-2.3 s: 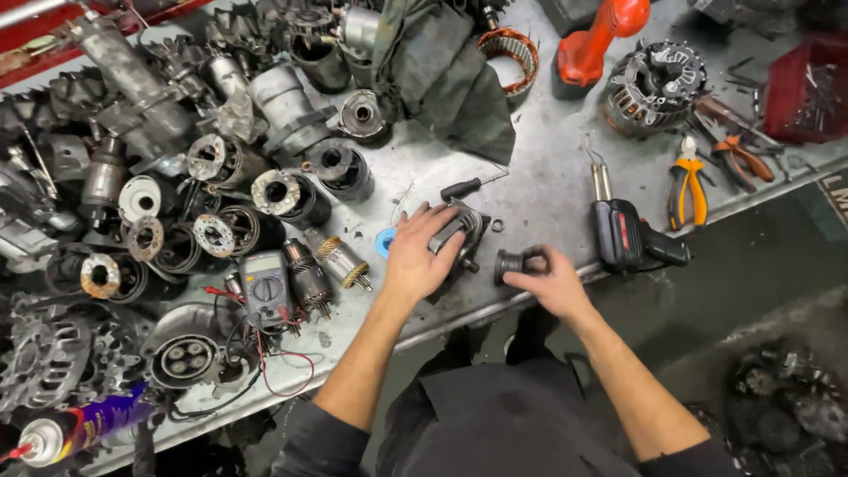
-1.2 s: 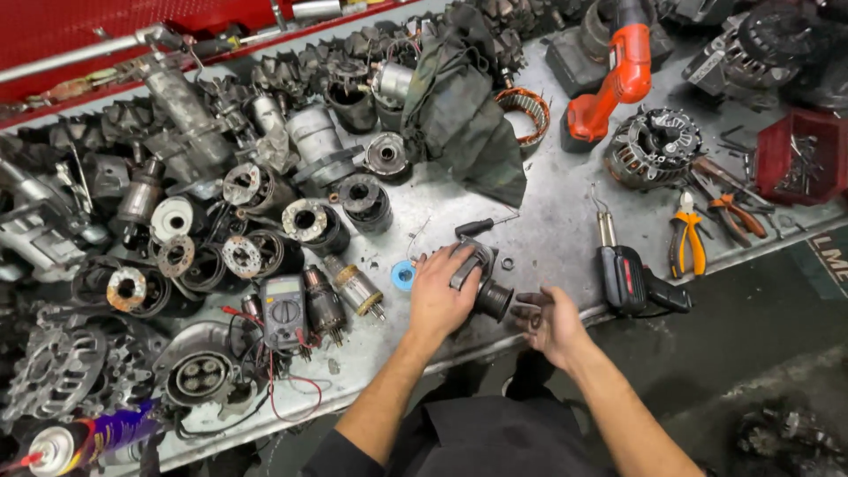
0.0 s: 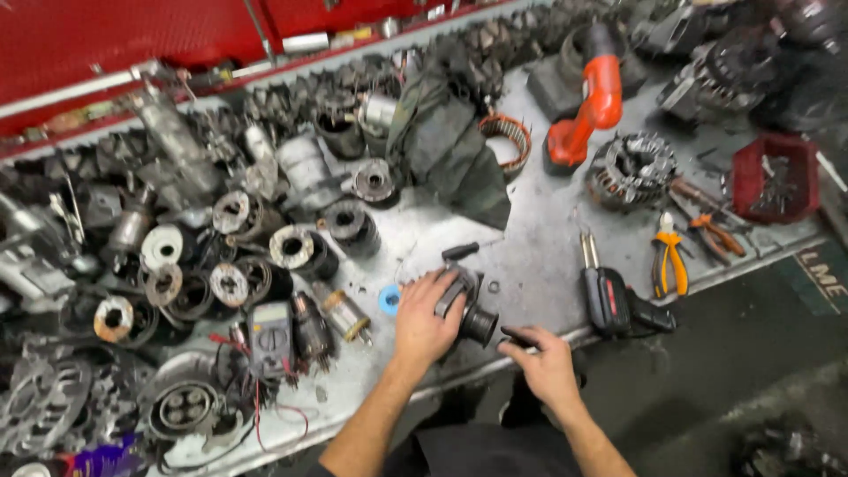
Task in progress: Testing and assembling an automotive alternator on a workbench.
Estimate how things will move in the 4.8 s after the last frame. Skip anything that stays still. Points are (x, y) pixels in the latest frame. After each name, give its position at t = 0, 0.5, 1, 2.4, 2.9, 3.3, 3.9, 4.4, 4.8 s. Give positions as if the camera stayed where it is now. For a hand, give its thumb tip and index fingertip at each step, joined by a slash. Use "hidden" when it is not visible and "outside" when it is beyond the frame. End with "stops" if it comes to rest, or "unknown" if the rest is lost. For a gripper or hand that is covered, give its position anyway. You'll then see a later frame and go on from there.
alternator housing with rotor: (454, 297) (458, 285) (463, 284) (461, 280) (459, 281) (459, 282) (457, 277) stops
black ribbed pulley: (480, 325) (481, 303) (483, 290) (490, 298) stops
left hand: (462, 298)/(453, 272) (463, 282)/(461, 270) (460, 259)/(458, 250) (466, 272)/(465, 260) stops
right hand: (504, 344)/(508, 328) (495, 307)/(499, 309) (497, 299)/(498, 288) (509, 286)/(513, 275) (512, 306)/(515, 288) (511, 301)/(516, 297) (504, 310)/(507, 302) stops

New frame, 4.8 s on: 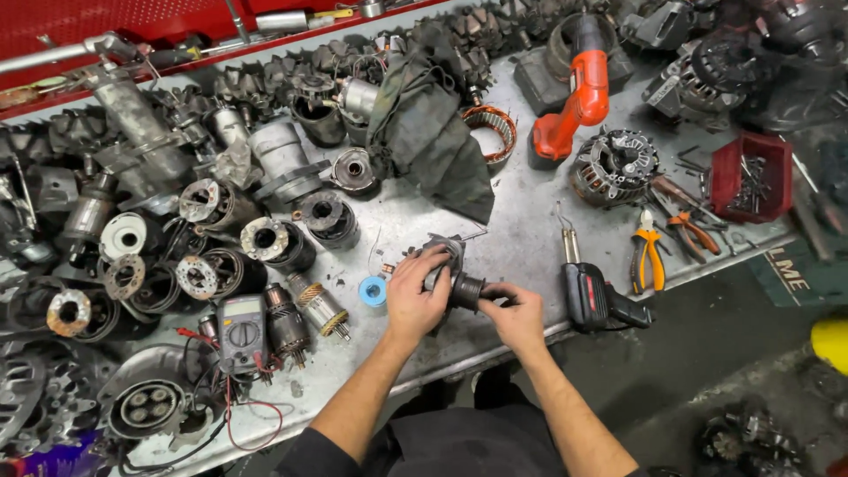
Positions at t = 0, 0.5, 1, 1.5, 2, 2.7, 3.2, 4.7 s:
right hand: (482, 302)/(484, 292) (480, 298)/(486, 290) (474, 298)/(476, 289) (469, 305)/(479, 300) (467, 300)/(474, 298) (469, 303)/(478, 302) (467, 308)/(473, 298) (464, 308)/(469, 295)

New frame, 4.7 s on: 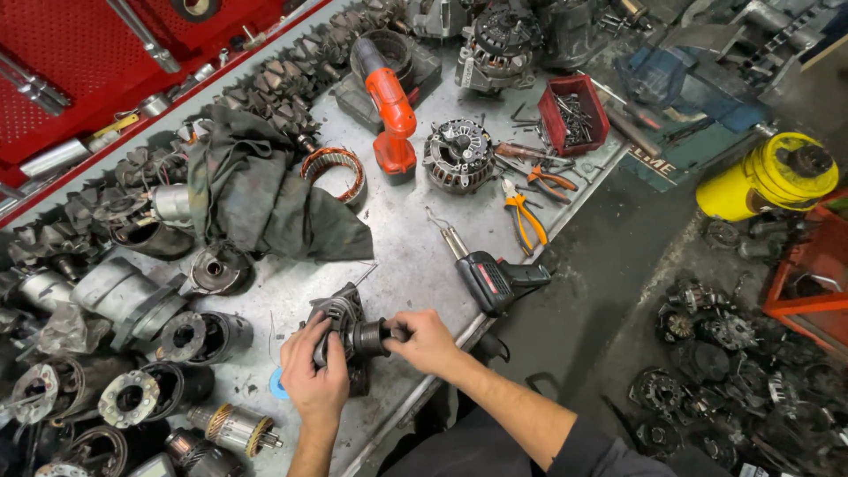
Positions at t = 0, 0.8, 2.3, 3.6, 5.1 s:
alternator housing with rotor: (338, 331) (335, 329) (357, 349) (342, 338) (353, 335)
dark steel nut: hidden (393, 329) (397, 328) (412, 351) (403, 321)
left hand: (333, 334)/(326, 319) (332, 335)/(325, 320) (326, 336)/(324, 324) (414, 358)/(408, 353) (345, 322)/(314, 314)
right hand: (388, 343)/(388, 328) (386, 342)/(394, 333) (388, 343)/(398, 331) (423, 365)/(413, 345) (395, 331)/(387, 321)

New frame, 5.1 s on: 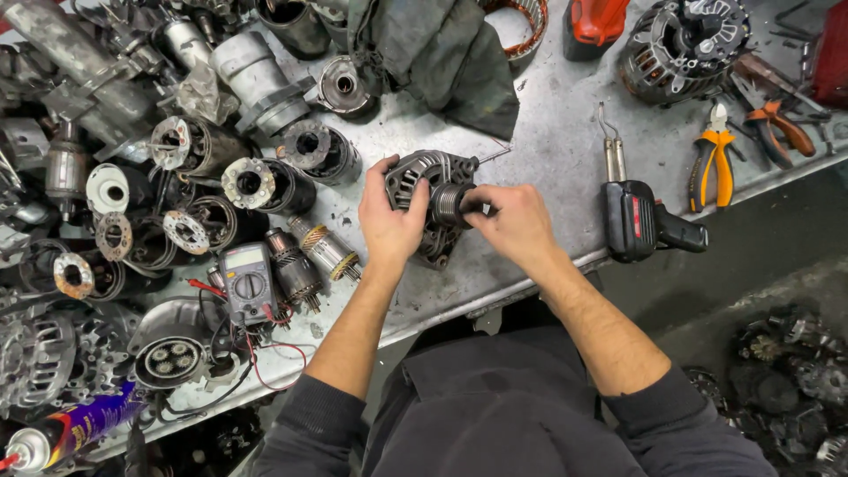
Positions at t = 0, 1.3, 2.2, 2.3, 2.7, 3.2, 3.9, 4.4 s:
right hand: (469, 215)/(466, 201) (473, 219)/(469, 209) (478, 220)/(473, 214) (472, 222)/(473, 212) (480, 226)/(474, 224) (482, 229)/(478, 225) (478, 226)/(474, 222) (484, 224)/(481, 224)

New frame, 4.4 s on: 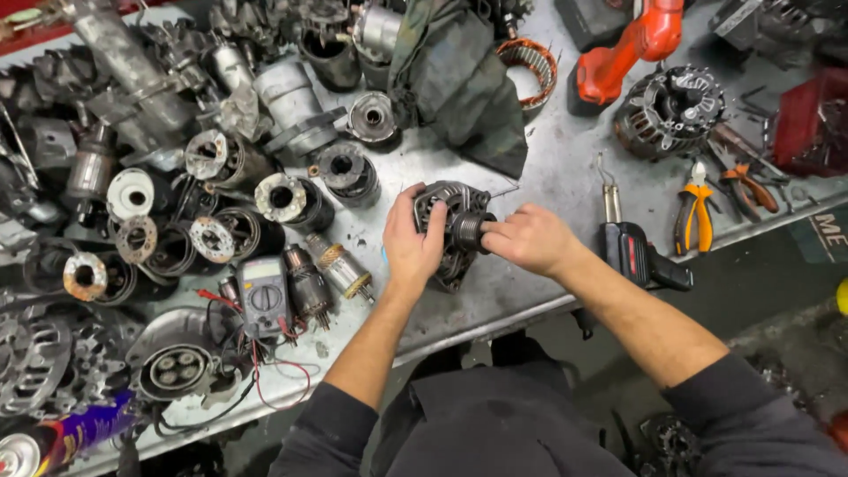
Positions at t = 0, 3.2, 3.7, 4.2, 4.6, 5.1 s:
alternator housing with rotor: (448, 228) hidden (516, 212) (494, 215) stops
black ribbed pulley: (472, 231) hidden (542, 210) (514, 216) stops
steel socket: hidden outside (605, 231) (533, 217) (534, 213) (527, 212)
right hand: (498, 246)/(497, 246) outside (621, 239)/(613, 220) (531, 232)/(532, 208) (528, 223)/(534, 197) (525, 215)/(541, 208)

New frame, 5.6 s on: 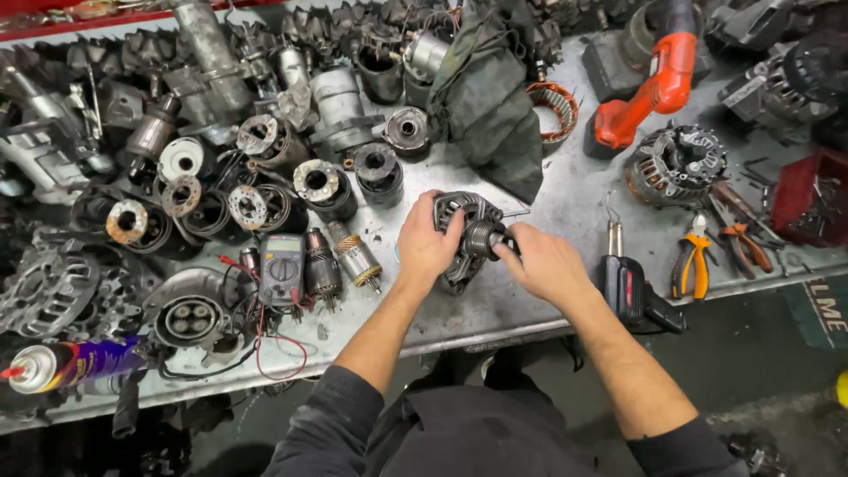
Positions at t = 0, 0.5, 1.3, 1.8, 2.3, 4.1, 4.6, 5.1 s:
alternator housing with rotor: (462, 235) (465, 236) (461, 236) (463, 233) (461, 238) (433, 226) stops
black ribbed pulley: (482, 238) (483, 240) (481, 241) (483, 238) (478, 242) hidden hidden (570, 235)
right hand: (497, 245)/(515, 238) (500, 236)/(517, 247) (501, 230)/(514, 256) (494, 251)/(514, 246) (492, 237)/(508, 239) outside outside outside

